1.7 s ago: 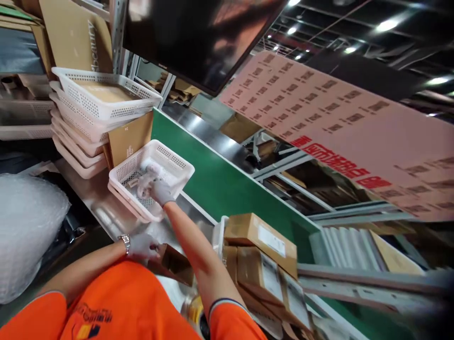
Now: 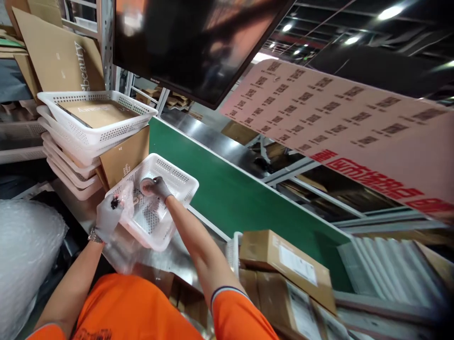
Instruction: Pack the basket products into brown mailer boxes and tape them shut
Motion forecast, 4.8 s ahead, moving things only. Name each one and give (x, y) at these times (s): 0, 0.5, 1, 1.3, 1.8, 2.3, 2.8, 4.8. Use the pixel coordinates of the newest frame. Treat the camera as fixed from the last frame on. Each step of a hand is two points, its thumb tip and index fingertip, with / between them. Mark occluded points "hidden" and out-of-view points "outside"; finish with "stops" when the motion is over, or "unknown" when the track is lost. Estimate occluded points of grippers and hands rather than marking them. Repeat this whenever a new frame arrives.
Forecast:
round pink and white container: (147, 186) (185, 236) (213, 283) (233, 306) (231, 315) (237, 337) (224, 330) (212, 322)
clear bubble wrap pouch: (124, 201) (160, 239) (220, 255) (223, 275) (229, 292) (233, 312) (218, 306) (214, 319)
left hand: (120, 202)/(119, 197) (167, 214)/(164, 217) (208, 258)/(206, 259) (218, 290)/(215, 290) (222, 304)/(220, 303) (227, 332)/(219, 325) outside (209, 307)/(207, 313)
right hand: (147, 186)/(154, 181) (192, 240)/(175, 244) (210, 287)/(225, 282) (230, 308)/(248, 308) (230, 332)/(245, 317) outside/(246, 331) (218, 336)/(241, 315) unknown

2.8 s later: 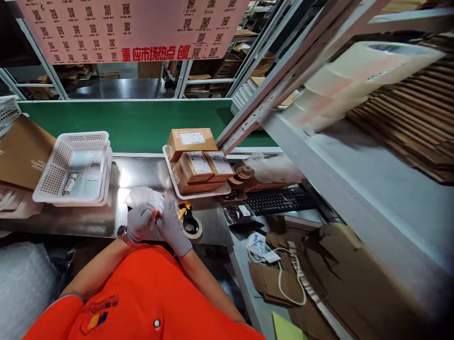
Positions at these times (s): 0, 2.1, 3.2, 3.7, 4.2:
round pink and white container: (156, 208) (147, 209) (148, 207) (142, 207) hidden
clear bubble wrap pouch: (144, 198) (148, 207) (147, 205) (143, 205) hidden
left hand: (154, 212)/(156, 216) (142, 204)/(143, 208) (142, 205)/(143, 210) (142, 220)/(145, 222) (133, 224)/(136, 220)

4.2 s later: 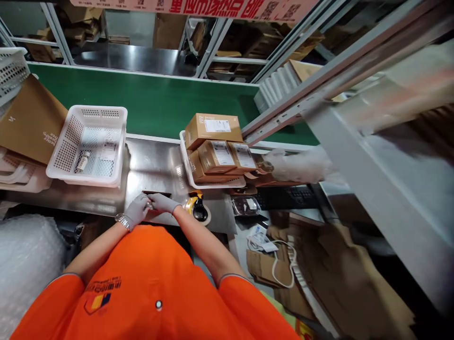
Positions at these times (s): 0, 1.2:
small white-capped bottle: (83, 161) (142, 174)
left hand: (147, 207)/(151, 204) (137, 179)/(139, 174)
right hand: (149, 204)/(147, 204) (170, 196)/(171, 183)

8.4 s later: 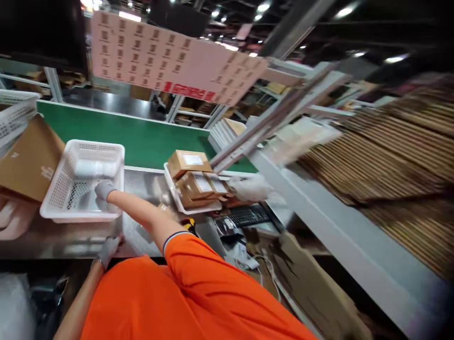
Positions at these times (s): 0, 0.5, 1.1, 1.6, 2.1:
white shipping label: hidden (151, 200) (174, 227) (185, 238) (195, 247)
left hand: (128, 232)/(125, 242) (138, 213)/(145, 216) (175, 236)/(171, 241) (190, 251)/(183, 251) (202, 261)/(192, 260)
right hand: (85, 180)/(89, 181) (150, 207)/(144, 205) (175, 239)/(171, 240) (199, 264)/(192, 265) (211, 276)/(201, 274)

